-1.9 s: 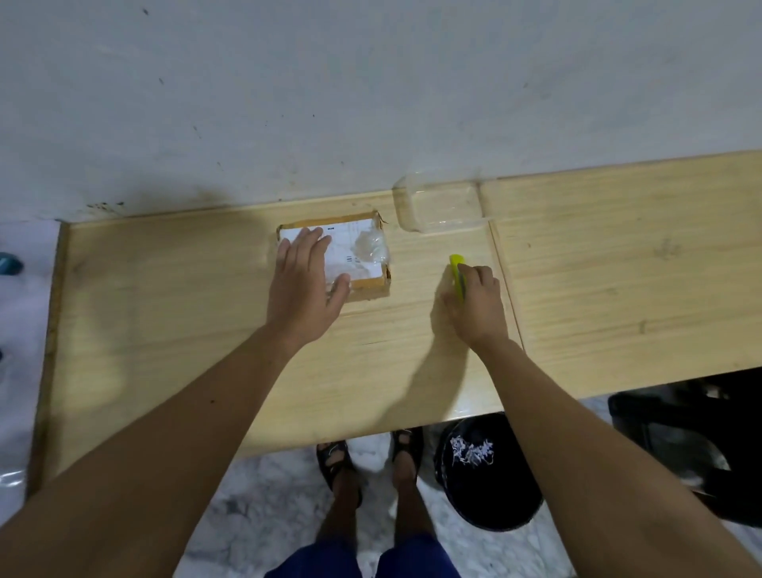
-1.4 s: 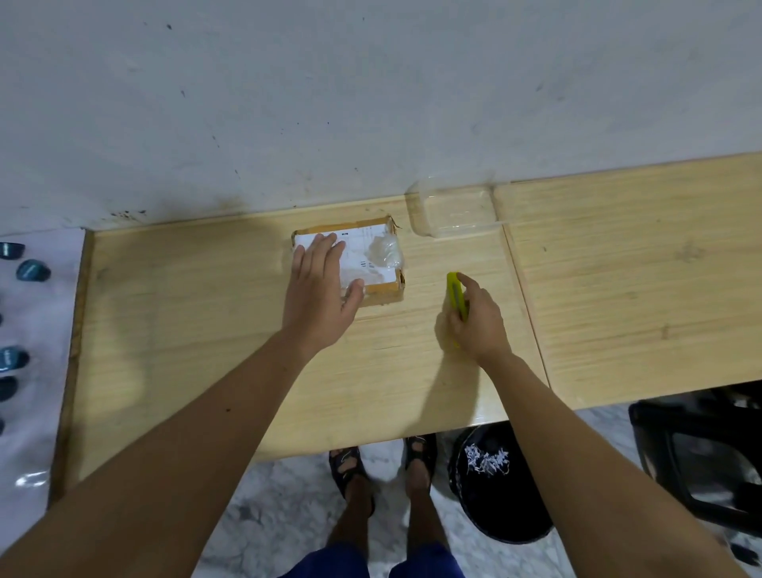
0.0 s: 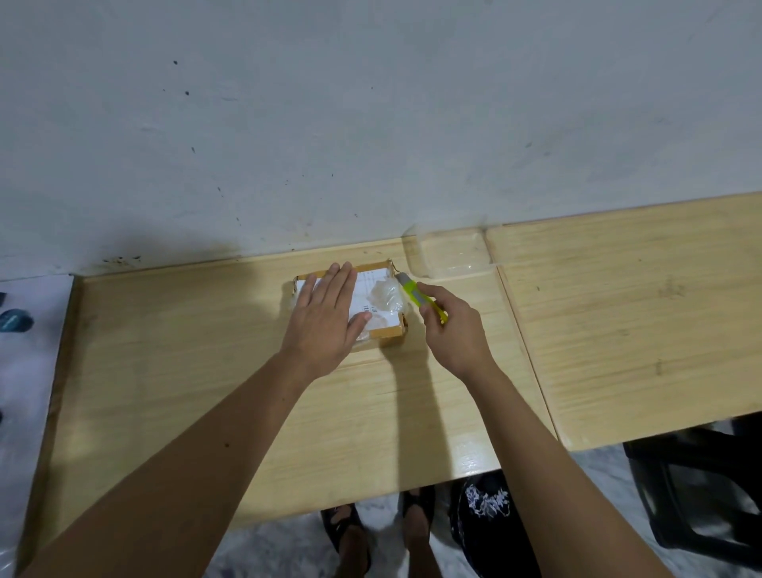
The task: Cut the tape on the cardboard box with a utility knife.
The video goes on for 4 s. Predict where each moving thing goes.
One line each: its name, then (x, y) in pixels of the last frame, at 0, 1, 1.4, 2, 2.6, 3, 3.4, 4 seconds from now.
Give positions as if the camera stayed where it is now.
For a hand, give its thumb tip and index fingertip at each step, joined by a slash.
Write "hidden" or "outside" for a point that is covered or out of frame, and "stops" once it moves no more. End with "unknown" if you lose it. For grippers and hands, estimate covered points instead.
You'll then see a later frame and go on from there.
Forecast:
small cardboard box: (351, 305) (351, 305) (354, 308) (393, 333) (375, 332) (368, 334) (367, 334) (372, 332)
yellow-green utility knife: (423, 299) (429, 342) (446, 348) (484, 352) (467, 349) (430, 344) (431, 347) (439, 370)
left hand: (364, 311)/(348, 272) (364, 312)/(348, 271) (370, 311)/(347, 272) (423, 311)/(403, 269) (404, 297)/(384, 274) (389, 293)/(367, 276) stops
right hand: (428, 305)/(419, 287) (436, 349)/(423, 324) (450, 354)/(441, 329) (487, 360)/(483, 334) (468, 356)/(465, 332) (433, 350)/(427, 326) (436, 352)/(427, 329) (442, 377)/(433, 353)

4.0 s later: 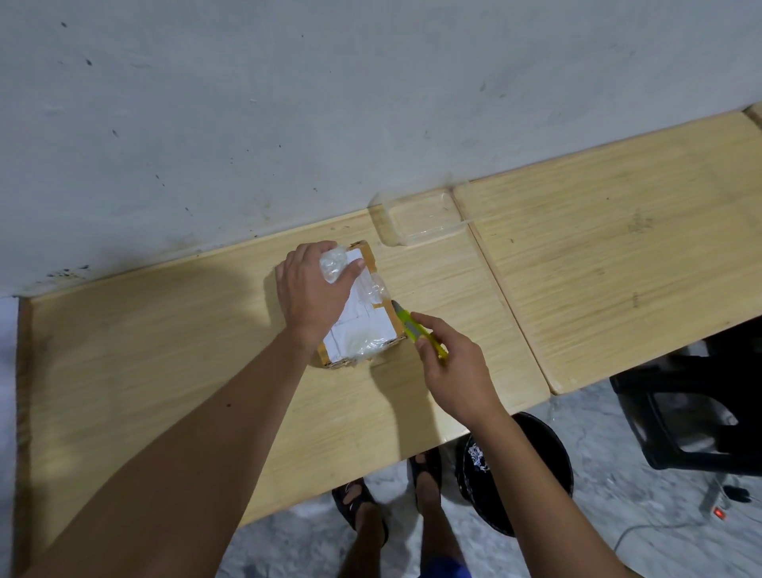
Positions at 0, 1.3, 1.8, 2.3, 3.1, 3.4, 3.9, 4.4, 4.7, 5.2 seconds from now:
yellow-green utility knife: (420, 331) (432, 307) (423, 301) (424, 298) (447, 327) (444, 307) (455, 309) (504, 268) (500, 254) (499, 256)
left hand: (361, 261)/(336, 249) (364, 267)/(355, 257) (376, 265)/(363, 255) (373, 266)/(363, 257) (375, 265)/(364, 257) (373, 265)/(362, 256) (374, 268)/(363, 258) (377, 264)/(366, 253) stops
right hand: (424, 338)/(413, 316) (435, 313)/(429, 290) (428, 308)/(420, 285) (429, 303)/(418, 282) (447, 330)/(440, 311) (448, 315)/(445, 284) (440, 314)/(455, 276) (495, 272)/(504, 262) (493, 260)/(505, 252) (470, 259)/(481, 245)

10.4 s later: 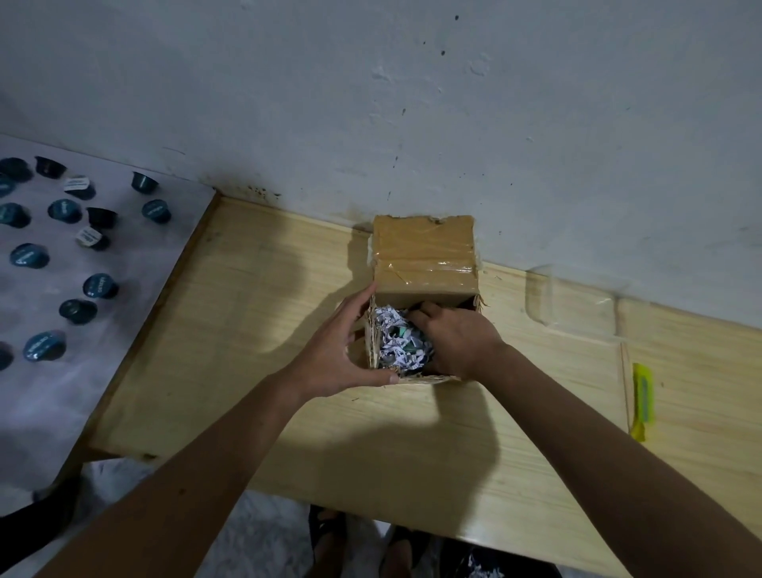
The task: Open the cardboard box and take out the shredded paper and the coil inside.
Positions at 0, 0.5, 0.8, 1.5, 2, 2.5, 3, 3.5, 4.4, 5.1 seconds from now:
bundle of white shredded paper: (404, 341) (408, 334) (424, 336) (537, 393) (511, 400) (521, 406) (526, 394) stops
small tuft of paper shreds: hidden hidden hidden (440, 348) (440, 348) (440, 348) (440, 348) (391, 345) stops
green coil with red-brown packaging: hidden (413, 330) (430, 335) (532, 389) (514, 392) hidden hidden hidden hidden hidden
left hand: (400, 381)/(379, 285) (396, 375)/(381, 282) (394, 381)/(382, 284) (400, 325)/(401, 284) (397, 321)/(383, 280) (399, 322)/(385, 281) (393, 317)/(383, 281) (375, 313)/(379, 282) stops
right hand: (421, 366)/(409, 312) (425, 360)/(415, 299) (437, 361)/(436, 290) (538, 420)/(540, 361) (513, 426)/(516, 364) (534, 399)/(528, 369) (497, 367)/(487, 344) (404, 349)/(407, 306) (412, 367)/(402, 322) (398, 364)/(383, 326)

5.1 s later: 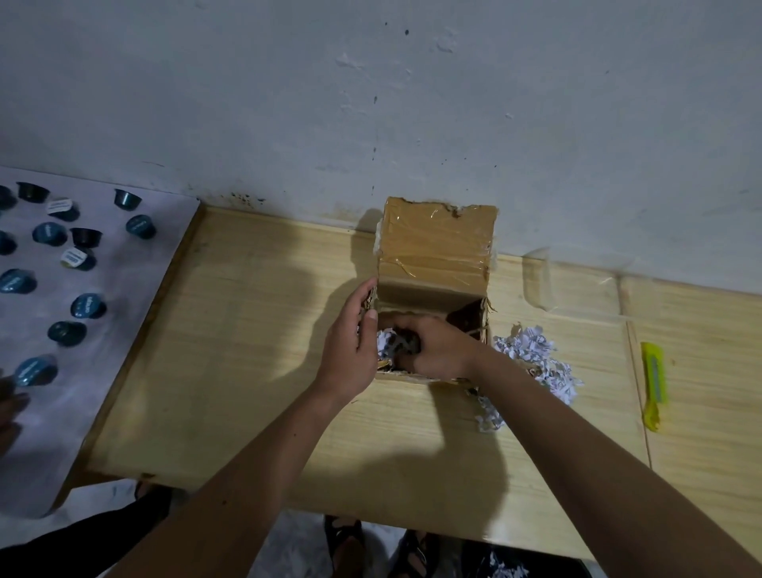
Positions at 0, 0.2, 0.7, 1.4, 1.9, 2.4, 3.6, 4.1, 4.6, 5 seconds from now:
bundle of white shredded paper: (526, 373) (526, 373) (526, 373) (526, 373) (526, 373) (526, 373) (529, 385) (532, 385) (547, 395) (581, 399)
small tuft of paper shreds: (391, 344) (392, 348) (391, 347) (387, 357) (402, 354) (479, 358) hidden hidden hidden hidden
left hand: (372, 311)/(376, 279) (372, 310)/(376, 278) (372, 311)/(375, 279) (368, 310)/(373, 281) (371, 310)/(376, 278) (367, 309)/(371, 280) (372, 307)/(378, 280) (376, 306)/(377, 278) (430, 316)/(414, 272) (598, 402)/(586, 342)
right hand: (396, 361)/(378, 322) (396, 351)/(384, 321) (394, 364)/(377, 330) (388, 366)/(376, 356) (405, 368)/(400, 366) (488, 360)/(479, 349) (533, 384)/(531, 356) (536, 387)/(534, 360) (548, 402)/(553, 363) (571, 427)/(574, 370)

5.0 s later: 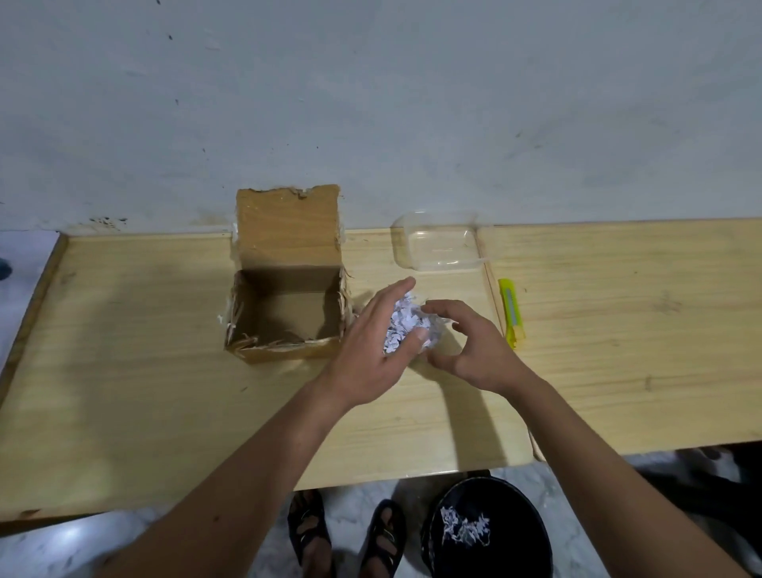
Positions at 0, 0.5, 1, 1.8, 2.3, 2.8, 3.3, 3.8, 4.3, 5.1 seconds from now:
green coil with brown packaging: hidden hidden hidden (414, 346) (414, 346) (413, 350) (458, 327) (483, 284) (474, 285) (474, 283)
green coil with red-brown packaging: hidden (419, 351) (417, 361) (417, 361) (417, 361) (417, 361) (417, 361) (417, 361) (417, 361) (408, 367)
left hand: (421, 326)/(412, 281) (411, 376)/(387, 300) (397, 349)/(396, 316) (400, 320)/(391, 320) (400, 320)/(391, 319) (402, 322)/(392, 323) (398, 321)/(388, 326) (399, 322)/(390, 323) (399, 321)/(391, 323) (400, 319)/(389, 316)
right hand: (429, 359)/(424, 311) (410, 378)/(412, 302) (414, 346)/(415, 318) (423, 313)/(426, 295) (430, 351)/(424, 334) (426, 359)/(422, 335) (477, 339)/(478, 318) (502, 295)/(502, 276) (497, 297)/(498, 271) (412, 395)/(410, 360)

